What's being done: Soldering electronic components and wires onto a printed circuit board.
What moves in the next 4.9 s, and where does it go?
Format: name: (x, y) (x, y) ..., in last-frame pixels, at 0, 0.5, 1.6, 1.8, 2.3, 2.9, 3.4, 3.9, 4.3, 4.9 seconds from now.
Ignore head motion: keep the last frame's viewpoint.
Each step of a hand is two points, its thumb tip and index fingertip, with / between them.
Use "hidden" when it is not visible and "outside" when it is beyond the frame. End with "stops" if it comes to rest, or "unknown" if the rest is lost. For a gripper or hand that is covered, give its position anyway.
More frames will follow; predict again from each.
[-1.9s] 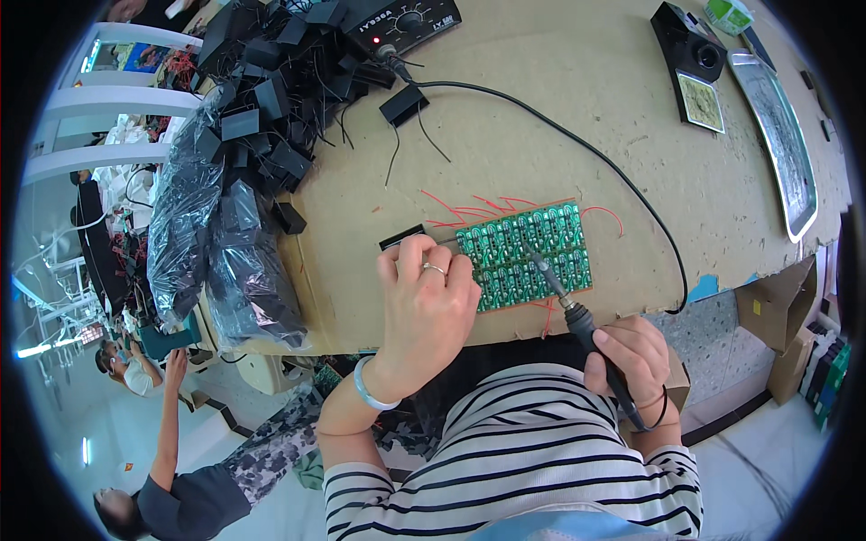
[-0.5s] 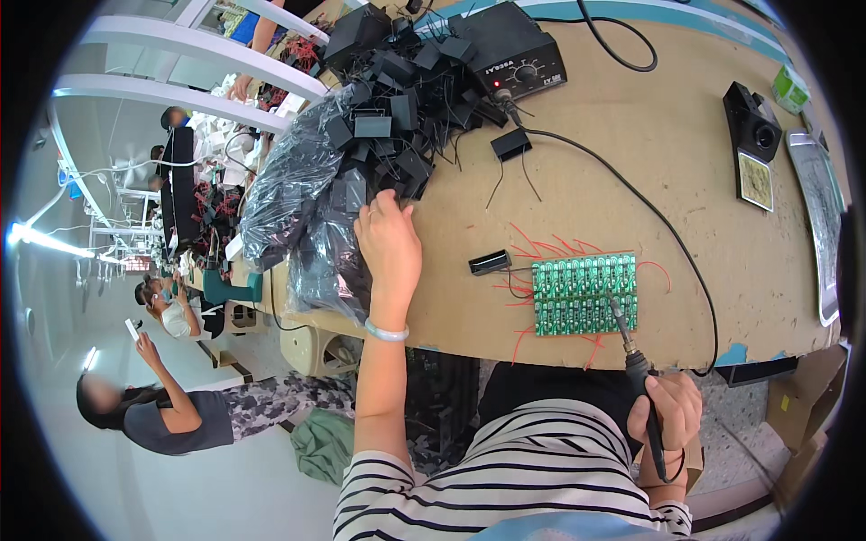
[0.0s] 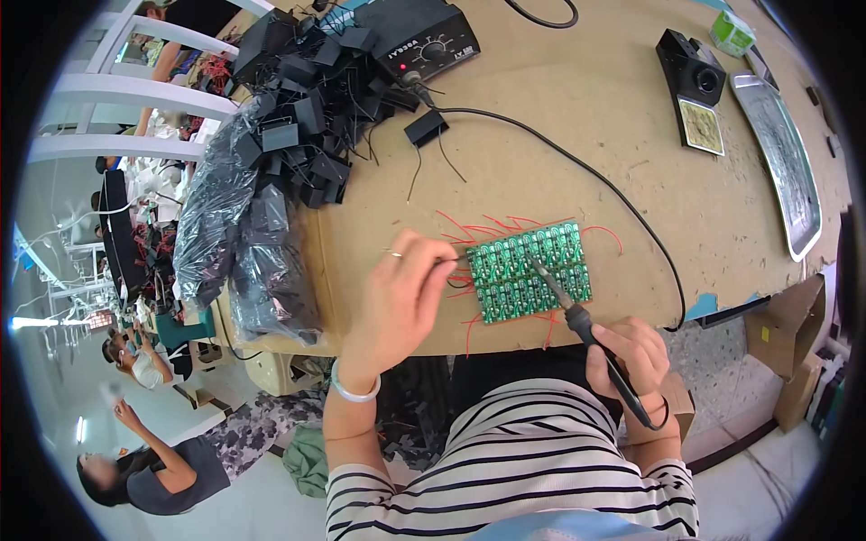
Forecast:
soldering iron: (580, 323) (547, 309) (574, 326) (575, 327) (570, 343) (551, 336) (545, 340) (560, 341) (600, 331) (584, 329)
black plastic box with wire leads: hidden hidden (403, 261) (410, 265) (426, 274) (419, 275) (420, 274) (419, 273) (433, 292) (433, 292)
left hand: (447, 264)/(447, 260) (471, 267)/(473, 261) (472, 269)/(472, 264) (469, 273)/(474, 261) (440, 292)/(448, 274) (474, 292)/(485, 274) (478, 294)/(485, 274) (473, 293)/(486, 274) (405, 187)/(424, 154) (447, 230)/(466, 219)
right hand: (590, 342)/(597, 325) (558, 330)/(560, 313) (583, 351)/(588, 333) (583, 353)/(588, 335) (578, 365)/(584, 349) (563, 358)/(563, 340) (557, 359)/(558, 348) (571, 363)/(574, 349) (606, 357)/(615, 341) (591, 352)/(599, 334)

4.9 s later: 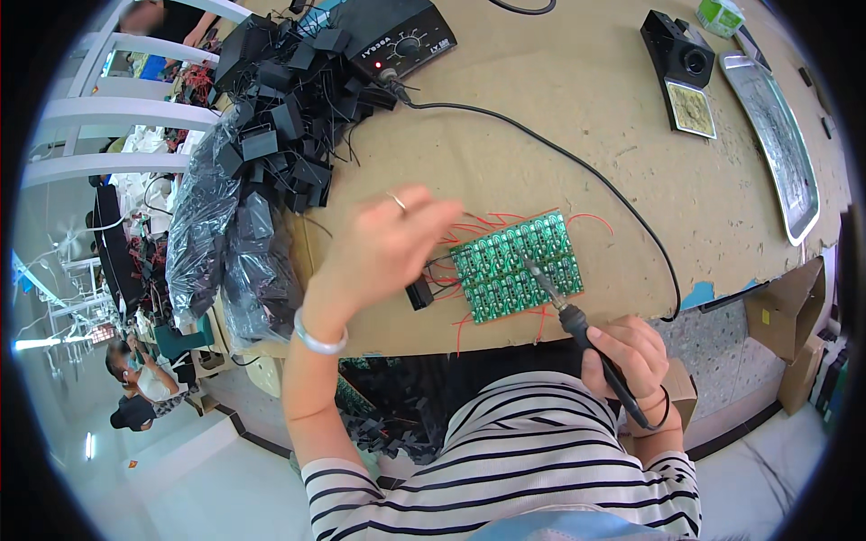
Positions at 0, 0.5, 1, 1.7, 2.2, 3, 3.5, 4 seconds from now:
soldering iron: (575, 322) (545, 305) (542, 304) (574, 309) (588, 314) (555, 325) (547, 327) (575, 327)
left hand: (429, 227)/(448, 214) (459, 258)/(465, 246) (461, 261)/(467, 248) (452, 263)/(466, 248) (361, 309)/(301, 298) (464, 277)/(478, 267) (468, 283)/(477, 268) (470, 282)/(475, 272)
right hand: (583, 345)/(590, 327) (557, 325)/(558, 309) (555, 323)/(556, 308) (588, 329)/(592, 314) (597, 338)/(607, 322) (571, 345)/(574, 331) (562, 348)/(561, 334) (586, 350)/(589, 336)

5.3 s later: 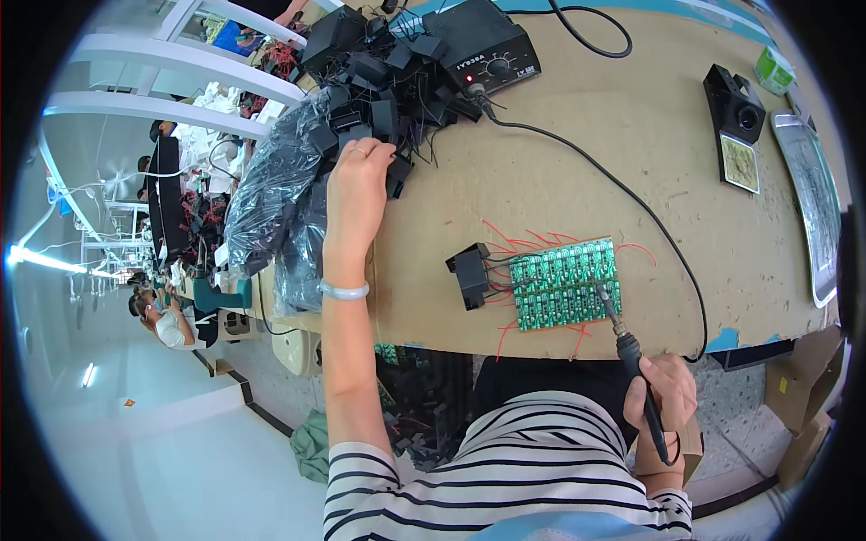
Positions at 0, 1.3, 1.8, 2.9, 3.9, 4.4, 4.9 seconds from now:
soldering iron: (629, 350) (600, 321) (595, 320) (623, 337) (611, 338) (608, 333) (596, 319)
black plastic box with wire leads: hidden (475, 225) (472, 229) hidden (491, 245) (498, 252) (479, 223)
left hand: (391, 166)/(395, 145) (541, 257)/(542, 253) (544, 253)/(543, 252) (542, 250)/(550, 217) (531, 285)/(554, 222) (534, 260)/(542, 254) (541, 255)/(542, 252)
right hand: (639, 374)/(644, 361) (607, 345)/(614, 328) (603, 342)/(609, 325) (628, 361)/(638, 346) (615, 361)/(625, 345) (616, 355)/(623, 340) (605, 342)/(611, 324)

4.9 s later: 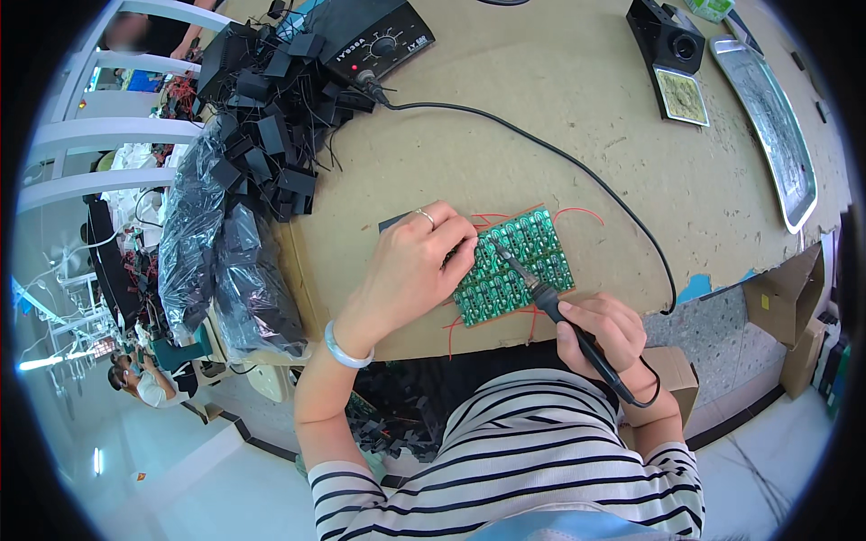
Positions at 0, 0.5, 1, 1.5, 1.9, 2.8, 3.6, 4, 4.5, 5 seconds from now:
soldering iron: (547, 299) (552, 301) (579, 309) (582, 314) (584, 314) (567, 323) (546, 327) (589, 321) (586, 323) (606, 317)
black plastic box with wire leads: (394, 225) (397, 225) (396, 224) (392, 226) hidden hidden (432, 238) (432, 238) (424, 237) (424, 237)
left hand: (470, 242)/(470, 239) (471, 242)/(469, 241) (470, 243)/(468, 241) (470, 241)/(469, 222) (457, 268)/(453, 214) (476, 262)/(478, 257) (481, 268)/(479, 266) (478, 269)/(476, 268) (467, 270)/(467, 267) (232, 114)/(210, 112)
right hand: (562, 320)/(563, 303) (565, 323)/(569, 308) (595, 330)/(601, 319) (598, 337)/(603, 325) (592, 336)/(603, 322) (584, 344)/(586, 331) (559, 350)/(561, 338) (597, 345)/(603, 331) (595, 347)/(603, 330) (620, 338)/(626, 327)

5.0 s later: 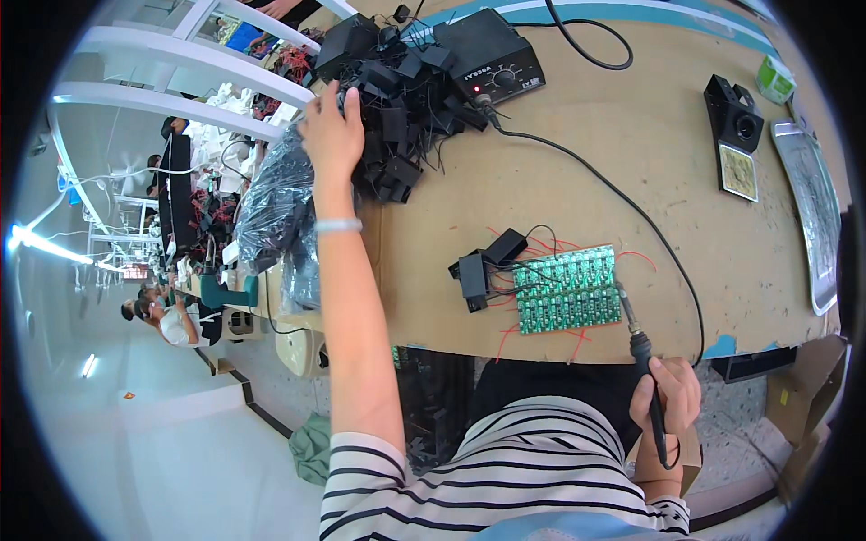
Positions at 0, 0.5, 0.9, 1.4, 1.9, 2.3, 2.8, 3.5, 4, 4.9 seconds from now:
soldering iron: (641, 349) (640, 351) (647, 353) (645, 349) (642, 351) (619, 337) (604, 321) (638, 332) (634, 341) (634, 351)
bunch of black wired boxes: (344, 103) (395, 140) (456, 201) (455, 215) stops
left hand: (358, 94)/(334, 86) (398, 131)/(383, 122) (466, 219)/(457, 204) (465, 200)/(449, 195) (418, 176)/(436, 166) (557, 251)/(555, 249) (558, 255)/(554, 252) (558, 254)/(554, 254) (555, 253)/(568, 215) (504, 227)/(496, 220)
right hand: (649, 372)/(656, 360) (648, 377)/(655, 364) (651, 378)/(660, 365) (650, 376)/(657, 363) (648, 376)/(655, 363) (628, 356)/(635, 345) (610, 343)/(617, 329) (643, 357)/(651, 343) (639, 367)/(648, 352) (634, 376)/(647, 359)

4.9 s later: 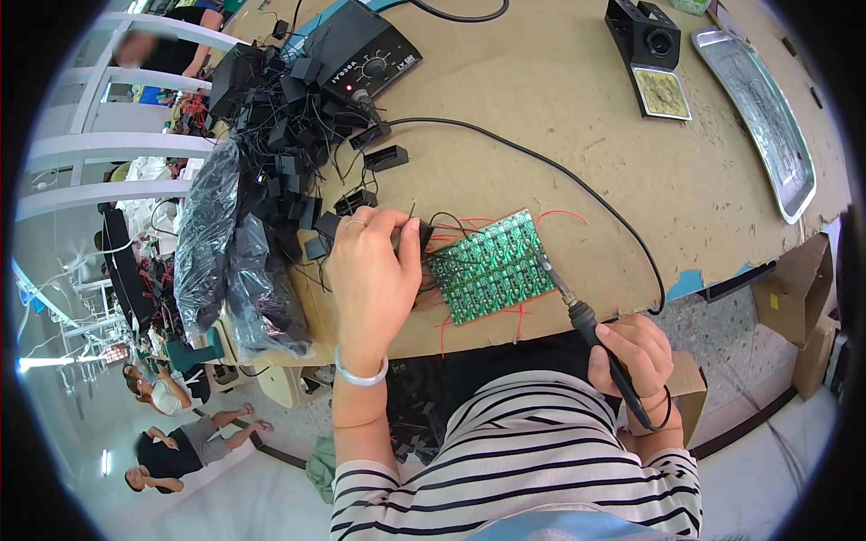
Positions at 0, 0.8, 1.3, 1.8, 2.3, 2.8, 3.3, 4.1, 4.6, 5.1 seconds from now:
soldering iron: (583, 318) (551, 317) (545, 321) (581, 321) (587, 324) (599, 321) (599, 324) (552, 292) (550, 293) (585, 295)
black plastic box with wire leads: (386, 158) (386, 158) (386, 158) (386, 158) (386, 158) (386, 158) (413, 163) (426, 183) (453, 182) (457, 185)
left hand: (408, 224)/(399, 219) (473, 271)/(482, 260) (477, 276)/(482, 264) (478, 275)/(485, 261) (474, 269)/(476, 266) (416, 231)/(431, 210) (368, 158)/(380, 151) (483, 237)/(486, 229) stops
right hand: (592, 343)/(598, 325) (568, 338)/(567, 324) (556, 343)/(557, 332) (590, 347)/(592, 335) (595, 350)/(600, 338) (606, 345)/(613, 330) (606, 349)/(613, 334) (565, 314)/(567, 298) (561, 315)/(563, 299) (594, 319)/(601, 304)

